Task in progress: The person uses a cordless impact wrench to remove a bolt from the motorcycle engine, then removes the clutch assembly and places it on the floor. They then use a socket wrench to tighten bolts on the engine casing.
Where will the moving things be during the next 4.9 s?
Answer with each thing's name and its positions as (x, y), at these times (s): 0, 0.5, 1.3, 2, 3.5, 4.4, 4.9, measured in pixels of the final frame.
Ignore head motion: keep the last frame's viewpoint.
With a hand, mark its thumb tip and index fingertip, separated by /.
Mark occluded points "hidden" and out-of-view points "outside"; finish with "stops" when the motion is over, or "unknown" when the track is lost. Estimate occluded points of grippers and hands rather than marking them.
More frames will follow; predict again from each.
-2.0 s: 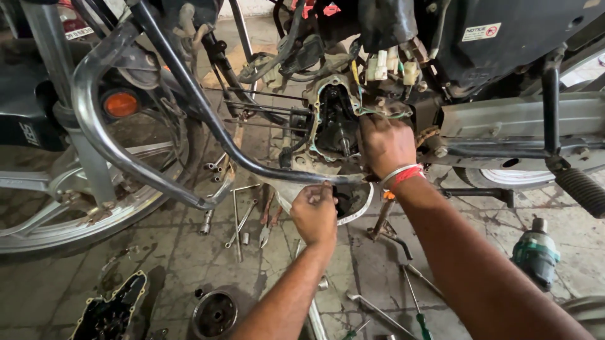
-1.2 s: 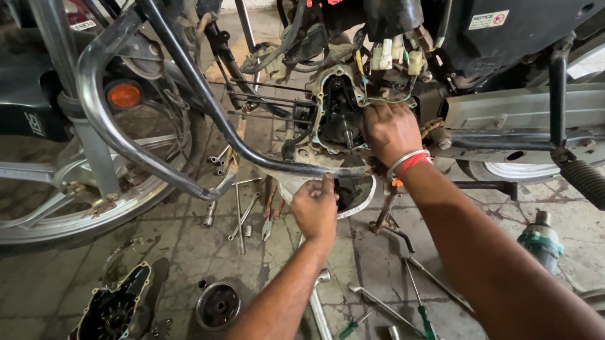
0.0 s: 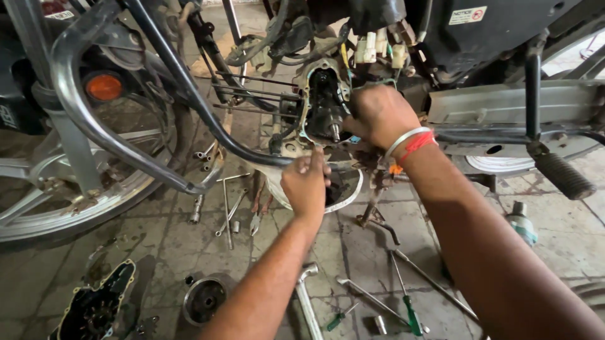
small green-handled screwdriver: (341, 316) (341, 316) (341, 316) (326, 235) (331, 84) (325, 109) (322, 122)
left hand: (319, 149)/(322, 162) (316, 118)/(324, 129) (299, 141)/(301, 161) (283, 129)/(282, 146) (309, 129)/(305, 129) (312, 122)/(300, 127) (304, 133)/(304, 130)
right hand: (345, 123)/(362, 109) (332, 157)/(342, 142) (374, 284)/(381, 276) (314, 241)/(314, 235) (325, 91)/(327, 86) (324, 87)/(332, 85) (324, 128)/(332, 126)

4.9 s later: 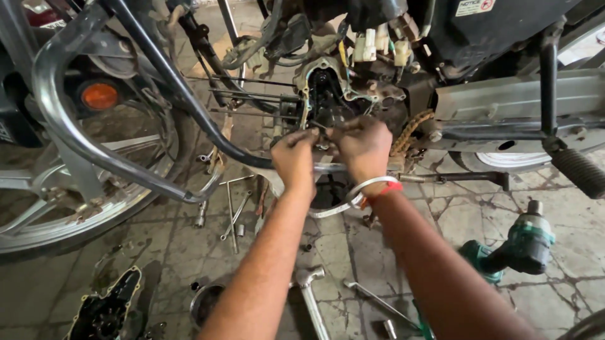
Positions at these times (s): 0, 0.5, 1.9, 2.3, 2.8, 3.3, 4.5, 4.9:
small green-handled screwdriver: (328, 129) hidden (318, 136) (314, 134) (308, 125) (326, 112) (281, 236) hidden
small black engine part: (297, 141) (298, 130) hidden hidden hidden hidden (235, 267) (198, 310)
left hand: (309, 136)/(310, 133) (317, 121)/(317, 120) (269, 124)/(264, 127) (280, 126)/(279, 127) (283, 120)/(283, 131) (287, 116)/(292, 130) (245, 244)/(243, 258) (200, 297)/(200, 298)
right hand: (330, 131)/(338, 129) (322, 128)/(321, 126) (314, 137)/(310, 141) (310, 136)/(310, 136) (309, 123)/(303, 134) (312, 107)/(314, 120) (268, 262)/(280, 252) (285, 274)/(299, 270)

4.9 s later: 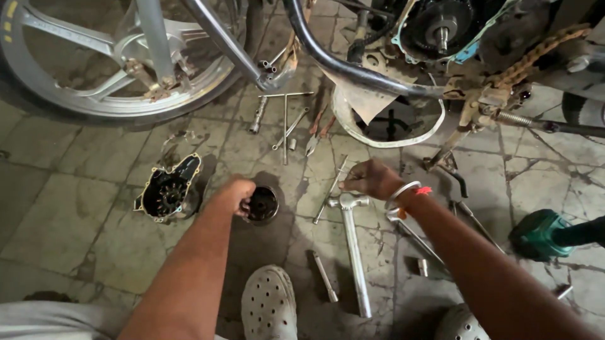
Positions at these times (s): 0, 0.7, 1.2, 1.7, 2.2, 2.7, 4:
T-handle socket wrench: (285, 127) (285, 127) (285, 127) (285, 127) (285, 127) (289, 105) (441, 98)
left hand: (253, 193)/(253, 194) (278, 176)/(272, 173) (330, 178)/(318, 177) (328, 197)/(323, 183) (296, 158)/(287, 162) (298, 127)/(295, 132) outside/(470, 25)
right hand: (342, 187)/(354, 188) (402, 205)/(397, 200) (445, 244)/(456, 240) (405, 244)/(411, 240) (382, 224)/(388, 223) (375, 211)/(382, 212) (471, 145)/(459, 167)

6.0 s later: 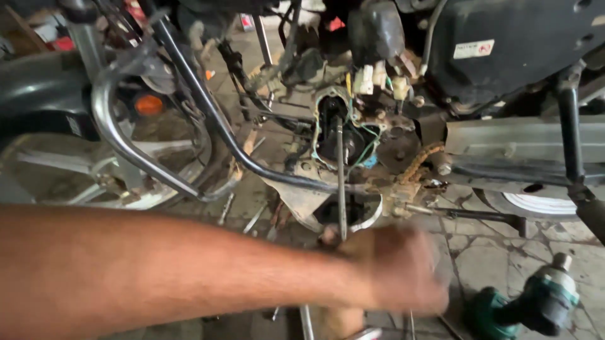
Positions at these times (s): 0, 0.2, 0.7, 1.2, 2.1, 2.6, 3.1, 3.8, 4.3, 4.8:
T-handle socket wrench: (341, 184) (342, 189) (342, 196) (337, 203) (349, 206) (345, 204) (311, 268) (216, 308) (213, 301) (206, 288)
left hand: (422, 299)/(398, 296) (388, 254)/(373, 258) (359, 193)/(359, 213) (351, 184)/(360, 200) (358, 179)/(360, 176) (352, 145)/(351, 154) (323, 205)/(325, 217) (262, 282)/(255, 281) (246, 283)/(239, 282) (234, 271)/(227, 272)
right hand: (358, 334)/(354, 318) (336, 274)/(338, 261) (328, 275)/(344, 245) (336, 318)/(323, 309) (356, 292)/(360, 289) (327, 299)/(332, 306) outside/(336, 336) (368, 309)/(361, 301) (347, 285)/(346, 282) (314, 288)/(320, 281)

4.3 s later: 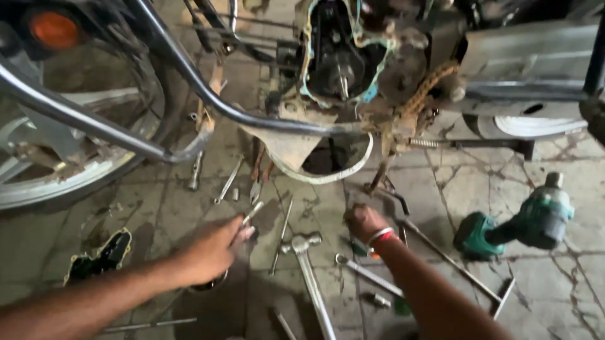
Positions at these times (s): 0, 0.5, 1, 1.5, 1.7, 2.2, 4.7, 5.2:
T-handle socket wrench: (213, 255) (199, 244) (178, 240) (183, 233) (195, 260) (282, 165) hidden outside
left hand: (249, 230)/(240, 231) (233, 220)/(224, 223) (206, 230)/(196, 229) (208, 223)/(201, 225) (235, 211)/(229, 219) (239, 25)/(265, 68) unknown
right hand: (347, 219)/(345, 217) (316, 226)/(320, 218) (199, 269)/(198, 259) (242, 264)/(243, 254) (255, 294)/(262, 256) outside/(279, 242) unknown

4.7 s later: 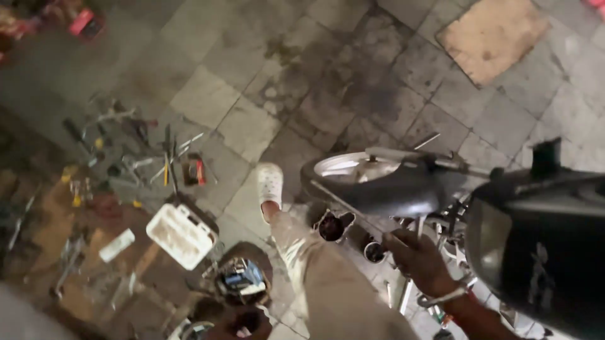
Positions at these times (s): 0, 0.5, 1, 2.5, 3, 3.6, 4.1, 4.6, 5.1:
T-handle socket wrench: (364, 217) (386, 103) outside outside outside (573, 216) (572, 215) (568, 217) (567, 216)
right hand: (393, 239)/(387, 250) (401, 124)/(390, 137) outside outside outside (588, 202)/(598, 206) (583, 201)/(591, 202) (575, 202)/(583, 202) (576, 201)/(585, 201)

